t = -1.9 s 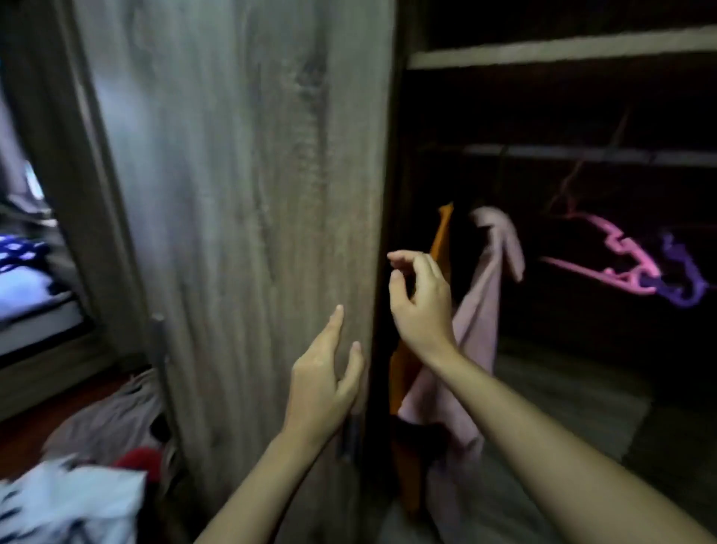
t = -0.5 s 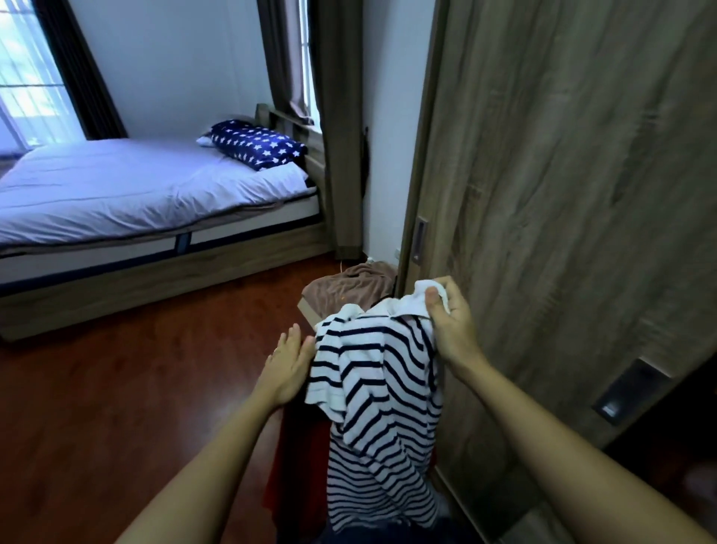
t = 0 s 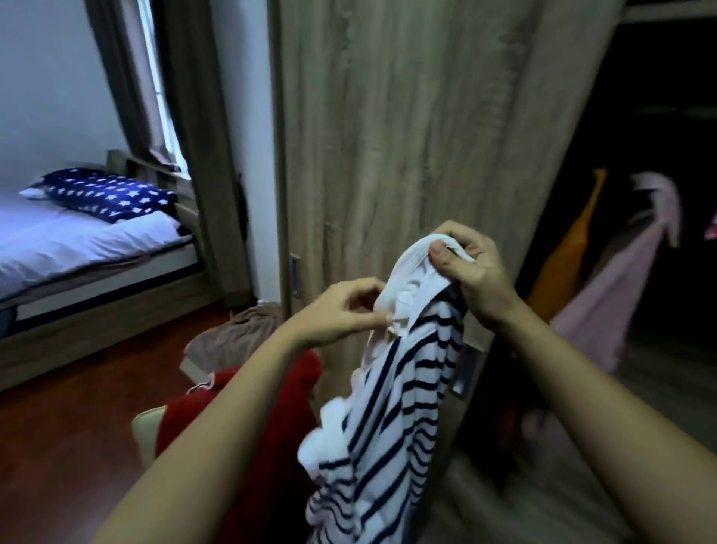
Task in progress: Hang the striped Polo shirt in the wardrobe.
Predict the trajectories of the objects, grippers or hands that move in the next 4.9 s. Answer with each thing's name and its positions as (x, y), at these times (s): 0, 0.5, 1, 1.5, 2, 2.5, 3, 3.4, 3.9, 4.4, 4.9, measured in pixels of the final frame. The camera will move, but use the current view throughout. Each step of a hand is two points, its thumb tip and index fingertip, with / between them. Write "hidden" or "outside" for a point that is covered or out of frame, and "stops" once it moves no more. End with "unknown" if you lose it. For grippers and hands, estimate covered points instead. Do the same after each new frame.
white polo shirt with dark stripes: (387, 404) (567, 441) (616, 471) outside (675, 531) outside outside outside (697, 503) outside outside
pink plastic hanger: (710, 229) (710, 229) (710, 229) (710, 229) (710, 229) (710, 229) outside outside (583, 347) (647, 373) (689, 354)
left hand: (393, 319)/(397, 302) (519, 280)/(524, 283) (593, 324)/(625, 313) (546, 339)/(582, 356) (583, 335)/(597, 339) outside outside outside/(716, 244) (557, 342)/(550, 334) (617, 380)/(620, 371) (655, 448)/(652, 427)
right hand: (428, 245)/(425, 258) outside/(711, 315) outside outside outside outside outside outside outside outside/(686, 336) outside

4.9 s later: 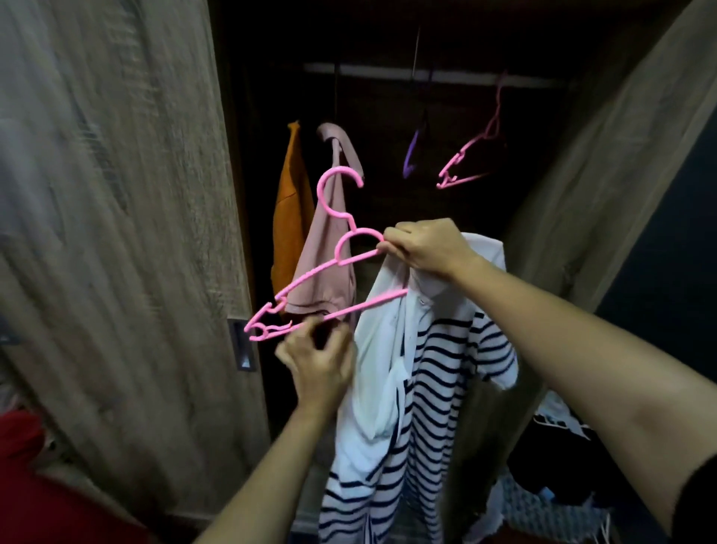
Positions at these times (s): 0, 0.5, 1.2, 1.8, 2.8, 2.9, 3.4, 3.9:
white polo shirt with dark stripes: (420, 376) (407, 434) (376, 378) (362, 354) (374, 278) (374, 287) (366, 297) (347, 298)
pink plastic hanger: (356, 267) (406, 338) (398, 251) (361, 214) (416, 87) (411, 99) (376, 126) (370, 123)
left hand: (353, 346)/(350, 331) (294, 381)/(290, 379) (339, 275)/(321, 243) (286, 231)/(290, 224) (153, 224)/(150, 228) (141, 225)/(139, 211) (265, 131)/(268, 128) (288, 129)/(283, 127)
right hand: (377, 241)/(396, 242) (433, 318)/(441, 316) (428, 238)/(423, 248) (448, 227)/(442, 227) (495, 107)/(509, 124) (489, 116)/(503, 133) (451, 142)/(453, 155) (446, 138)/(439, 148)

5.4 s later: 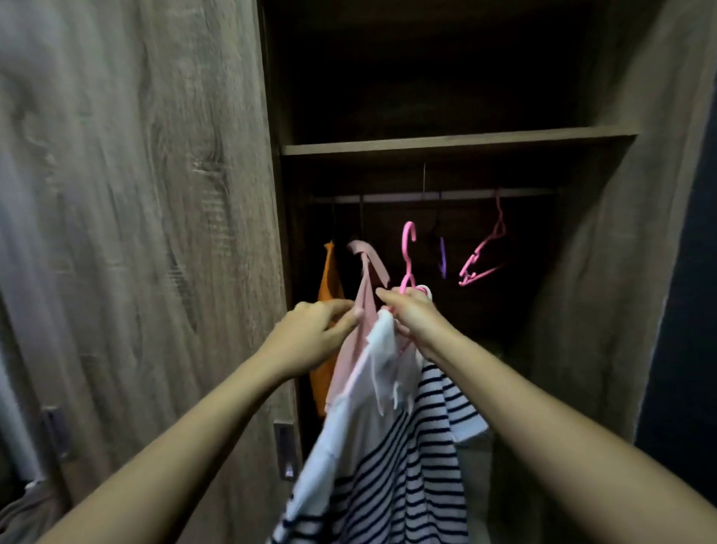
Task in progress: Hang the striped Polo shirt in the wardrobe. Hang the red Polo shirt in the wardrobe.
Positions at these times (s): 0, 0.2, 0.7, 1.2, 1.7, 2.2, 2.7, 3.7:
white polo shirt with dark stripes: (387, 449) (401, 445) (444, 362) (420, 304) (417, 311) (420, 325) hidden hidden
pink plastic hanger: (408, 278) (418, 291) (422, 248) (405, 201) (403, 216) (402, 226) hidden hidden
pale pink polo shirt: (361, 320) (361, 320) (370, 334) (392, 277) (387, 299) (385, 346) hidden hidden
left hand: (357, 305)/(353, 301) (355, 288)/(345, 273) (354, 281)/(348, 273) (383, 275)/(378, 261) (385, 274)/(376, 257) (285, 324)/(272, 306) outside outside
right hand: (377, 294)/(388, 300) (398, 316)/(399, 311) (429, 263)/(427, 265) (399, 221)/(406, 213) (401, 229)/(403, 229) (310, 279)/(300, 279) (90, 516)/(84, 510) outside

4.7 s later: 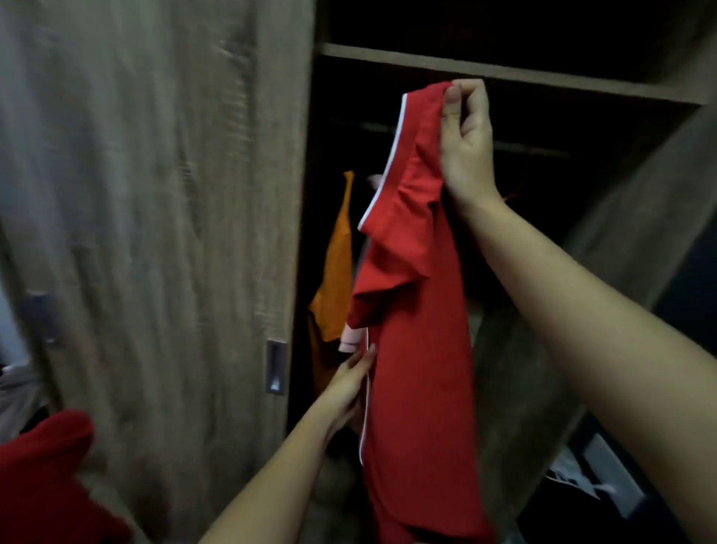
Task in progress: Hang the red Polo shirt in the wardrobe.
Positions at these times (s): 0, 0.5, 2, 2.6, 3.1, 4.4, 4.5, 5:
red polo shirt with white trim: (417, 331) (433, 430) (422, 388) (481, 360) (533, 328) (470, 390) (469, 393) (466, 405)
purple plastic hanger: (476, 208) (476, 208) (476, 208) (476, 208) (474, 204) (401, 285) (399, 300) (420, 303)
left hand: (378, 345)/(388, 351) (434, 322)/(432, 309) (359, 280)/(357, 266) (437, 198)/(445, 231) (484, 170)/(464, 179) (363, 307)/(352, 296) (356, 323)/(344, 312) (399, 318)/(393, 311)
right hand: (446, 97)/(436, 106) (491, 273)/(486, 271) (503, 289)/(490, 265) (568, 256)/(534, 245) (567, 249)/(538, 237) (515, 301)/(498, 270) (514, 295)/(497, 264) (434, 283)/(418, 251)

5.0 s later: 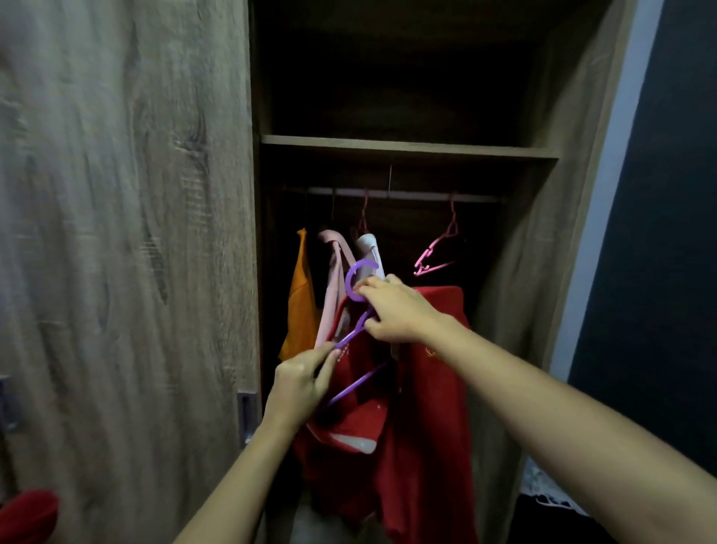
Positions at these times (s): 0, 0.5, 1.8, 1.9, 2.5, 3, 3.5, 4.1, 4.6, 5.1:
red polo shirt with white trim: (403, 421) (425, 428) (404, 423) (395, 418) (388, 425) (395, 400) (418, 402) (399, 399) (358, 406) (402, 382)
purple plastic hanger: (358, 337) (357, 298) (403, 297) (391, 292) (395, 299) (406, 261) (426, 264) (400, 259) (393, 277) (409, 274)
left hand: (337, 351)/(335, 347) (351, 385)/(342, 370) (329, 322)/(327, 314) (316, 319)/(318, 311) (318, 317)/(326, 314) (247, 339)/(242, 334) (199, 356)/(202, 346) (317, 289)/(314, 283) (344, 311)/(330, 320) (423, 319)/(410, 332)
right hand: (364, 318)/(350, 293) (388, 282)/(408, 284) (470, 290)/(461, 292) (489, 295)/(478, 295) (453, 309)/(450, 311) (466, 270)/(467, 261) (483, 264)/(485, 258) (454, 267)/(456, 263) (426, 272)/(437, 261) (401, 291)/(399, 297)

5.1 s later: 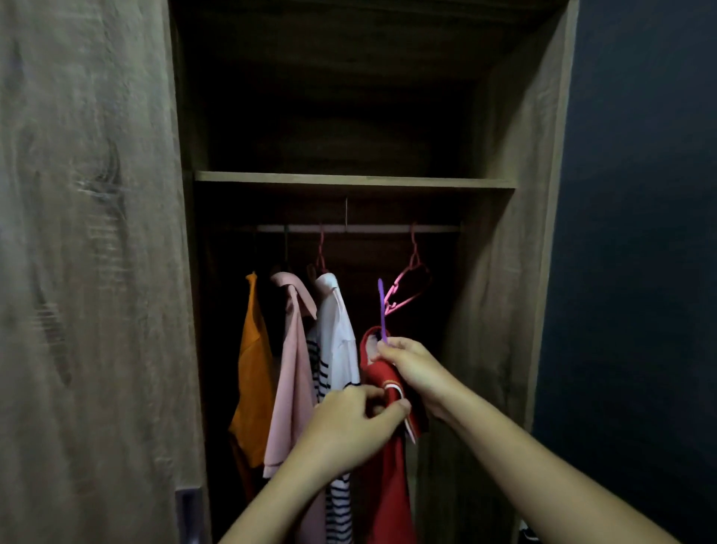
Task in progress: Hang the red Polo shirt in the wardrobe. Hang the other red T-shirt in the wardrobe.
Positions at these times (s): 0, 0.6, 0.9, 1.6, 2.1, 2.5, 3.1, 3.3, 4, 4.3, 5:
red polo shirt with white trim: (387, 460) (380, 389) (379, 382) (405, 335) (413, 347) (406, 342) stops
purple plastic hanger: (382, 325) (369, 290) (372, 287) (372, 231) (383, 233) hidden hidden hidden hidden hidden hidden
pink plastic hanger: (403, 283) (403, 283) (419, 265) (431, 275) (436, 278) (435, 293) stops
left hand: (407, 385)/(392, 401) (377, 321)/(372, 322) (380, 314)/(375, 319) (393, 255)/(386, 258) (404, 259)/(384, 267) (315, 309)/(313, 317) outside outside outside outside (288, 534)/(294, 533)
right hand: (374, 344)/(373, 354) (374, 283)/(380, 278) (389, 306)/(413, 272) (444, 301)/(445, 275) (441, 300)/(449, 282) (355, 353)/(352, 325) outside outside outside outside (359, 466)/(336, 449)

